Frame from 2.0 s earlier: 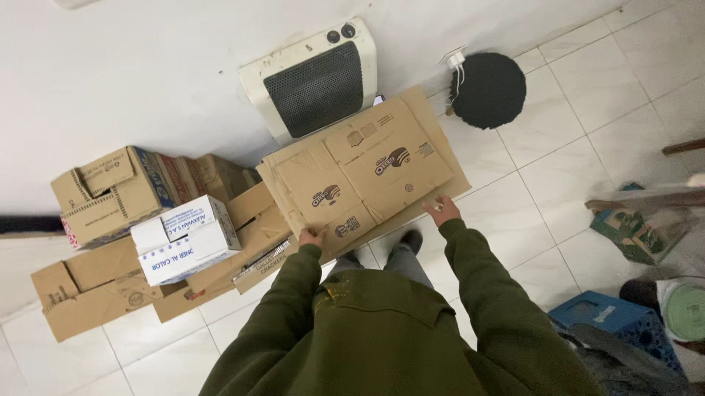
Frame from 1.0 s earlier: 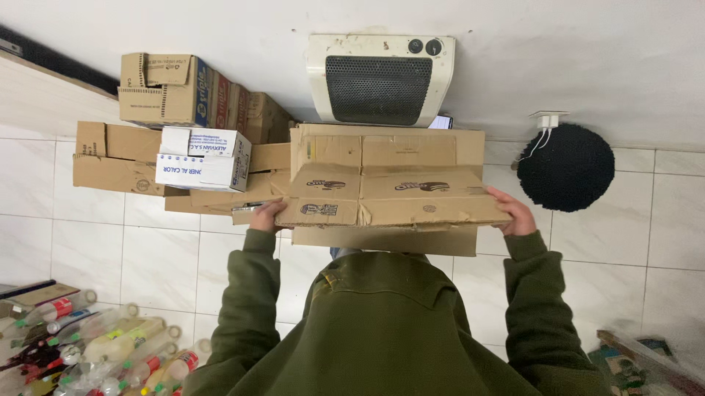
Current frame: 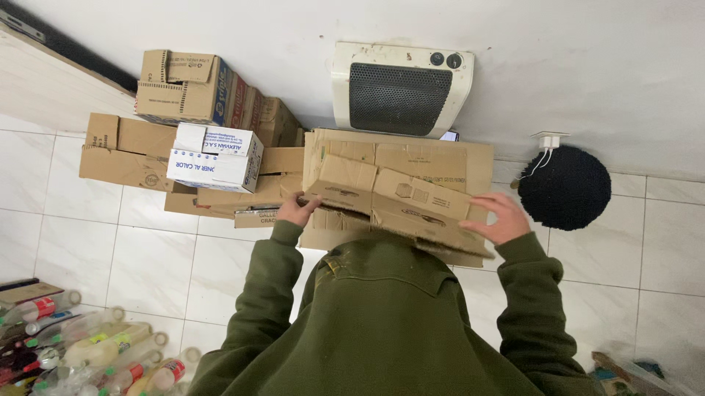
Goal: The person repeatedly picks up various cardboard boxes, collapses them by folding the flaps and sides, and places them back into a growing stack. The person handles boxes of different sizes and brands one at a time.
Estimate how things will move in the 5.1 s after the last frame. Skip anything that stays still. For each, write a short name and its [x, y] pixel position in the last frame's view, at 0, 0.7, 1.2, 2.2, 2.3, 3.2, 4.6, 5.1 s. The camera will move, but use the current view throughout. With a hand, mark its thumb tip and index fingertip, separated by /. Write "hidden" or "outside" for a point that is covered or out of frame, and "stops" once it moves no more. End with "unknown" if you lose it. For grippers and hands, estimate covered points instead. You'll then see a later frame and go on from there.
brown Oreo cardboard box: [394, 207] [398, 196] [402, 196] [407, 181] [401, 181] [389, 189] [404, 179] [399, 182]
left hand: [319, 196]/[301, 194] [322, 200]/[314, 190] [342, 193]/[335, 183] [359, 182]/[354, 176] [364, 191]/[355, 182] [352, 186]/[343, 168] [400, 195]/[373, 158] [379, 221]/[381, 198]
right hand: [459, 223]/[469, 202] [436, 224]/[438, 227] [471, 185]/[473, 184] [458, 179]/[460, 184] [441, 181]/[448, 177] [391, 260]/[394, 223] [428, 156]/[432, 142] [413, 183]/[422, 150]

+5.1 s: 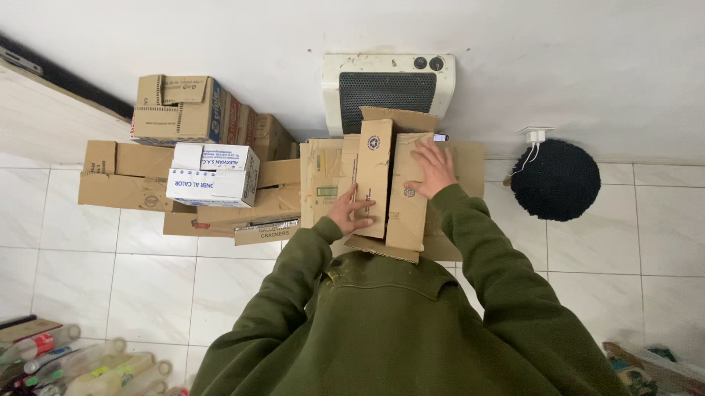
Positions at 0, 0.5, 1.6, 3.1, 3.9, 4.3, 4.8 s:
brown Oreo cardboard box: [391, 185] [386, 187] [382, 215] [350, 196] [348, 207] [354, 207] [361, 208]
left hand: [374, 224]/[375, 202] [371, 248]/[374, 220] [381, 209]/[364, 183] [302, 194]/[288, 197] [340, 206]/[335, 174] [385, 218]/[385, 188] [389, 180]/[381, 183]
right hand: [404, 185]/[410, 152] [407, 140]/[412, 122] [415, 190]/[421, 171] [393, 192]/[406, 169] [365, 222]/[395, 180] [380, 213]/[414, 178] [406, 230]/[417, 196]

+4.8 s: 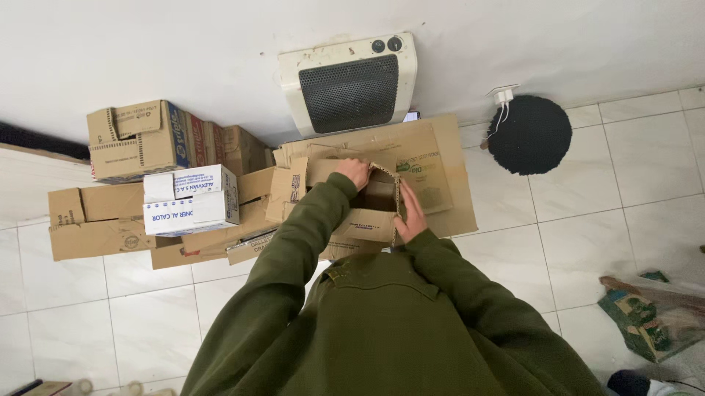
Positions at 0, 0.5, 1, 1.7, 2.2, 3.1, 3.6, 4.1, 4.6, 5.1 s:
brown Oreo cardboard box: [347, 204] [345, 203] [335, 204] [344, 199] [359, 184] [360, 190] [356, 189] [356, 197] [369, 196] [371, 191]
left hand: [369, 169]/[361, 174] [382, 187]/[374, 166] [375, 212]/[371, 192] [289, 178]/[283, 180] [254, 206]/[274, 192] [339, 202]/[299, 190] [305, 210]/[300, 187] [296, 212]/[285, 188] [362, 196]/[339, 165] [368, 152]/[350, 154]
right hand: [396, 218]/[400, 182] [374, 222]/[387, 186] [392, 221]/[401, 194] [402, 170]/[393, 181] [471, 180]/[442, 166] [398, 192]/[411, 160] [397, 172]/[391, 122] [400, 200]/[396, 169] [419, 189]/[431, 163] [416, 189]/[400, 176]

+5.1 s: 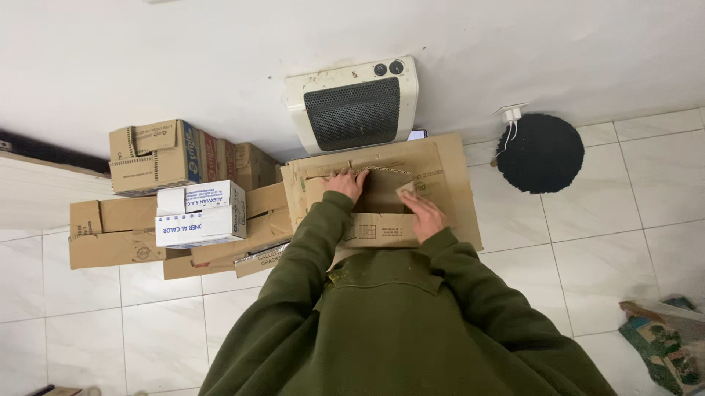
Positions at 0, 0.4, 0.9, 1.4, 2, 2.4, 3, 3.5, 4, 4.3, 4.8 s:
brown Oreo cardboard box: [372, 209] [358, 206] [353, 206] [366, 213] [374, 215] [372, 215] [388, 220] [321, 257] [227, 296] [176, 303] [107, 273]
left hand: [369, 171]/[353, 172] [332, 215]/[323, 188] [356, 243]/[350, 240] [388, 220]/[400, 204] [410, 207]/[416, 198] [398, 242]/[412, 229] [349, 212]/[332, 190] [267, 291]/[253, 283] [175, 347]/[155, 337] [115, 349]/[100, 335] [52, 303]/[38, 295]
right hand: [416, 208]/[400, 195] [404, 222]/[407, 188] [374, 225]/[398, 206] [409, 219]/[421, 205] [410, 245]/[416, 218] [418, 244]/[423, 230] [422, 227]/[431, 229] [355, 256]/[374, 227] [253, 290]/[265, 253] [196, 305]/[221, 265] [108, 280]/[141, 245]

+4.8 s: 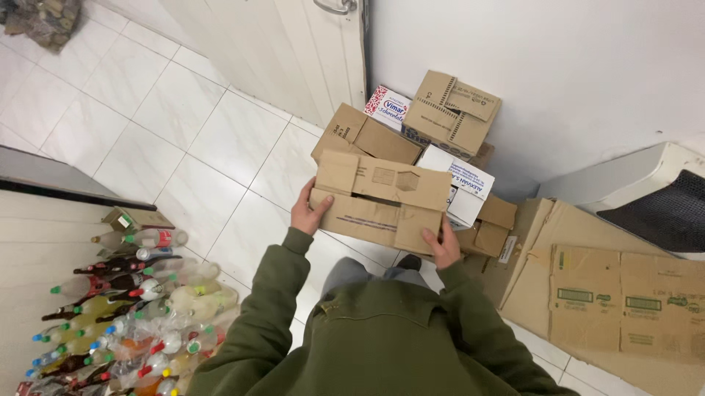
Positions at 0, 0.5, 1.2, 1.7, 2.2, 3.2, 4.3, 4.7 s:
brown Oreo cardboard box: [380, 201] [374, 144] [380, 142] stops
brown cardboard box with green print: [628, 301] [628, 301] [628, 301] [628, 301] [628, 301] [602, 299] [603, 304] [604, 322]
left hand: [332, 196]/[314, 177] [336, 126]/[336, 109] [345, 128]/[336, 100] [397, 284]/[400, 274] [461, 350]/[459, 339] [575, 313]/[542, 293] [565, 292]/[547, 270] [572, 268]/[548, 279]
right hand: [420, 223]/[437, 203] [381, 172]/[417, 168] [393, 190]/[426, 179] [413, 282]/[438, 277] [472, 382]/[489, 378] [697, 349]/outside outside outside

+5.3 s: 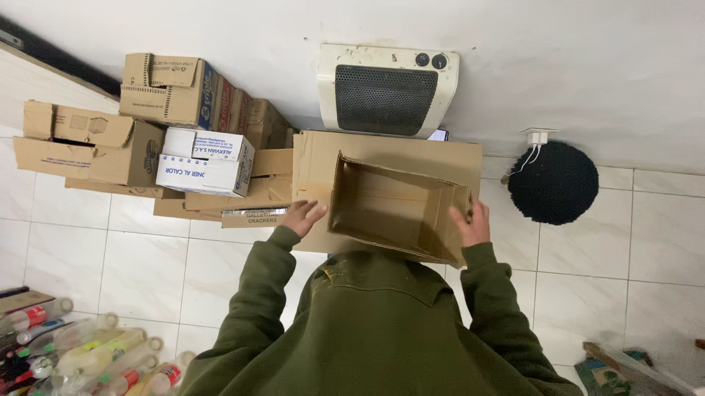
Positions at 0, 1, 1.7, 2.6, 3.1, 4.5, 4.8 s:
brown cardboard box with green print: [399, 209] [384, 203] [387, 201] [389, 201] [391, 197] [370, 232] [375, 234]
left hand: [331, 208]/[317, 202] [347, 207]/[327, 176] [383, 211]/[370, 194] [402, 161]/[390, 165] [401, 178]/[391, 172] [402, 281]/[388, 284] [393, 245]/[402, 209]
right hand: [448, 206]/[471, 191] [406, 224]/[408, 197] [426, 197]/[440, 164] [430, 225]/[438, 194] [399, 248]/[417, 211] [401, 228]/[425, 206] [410, 227]/[423, 211]

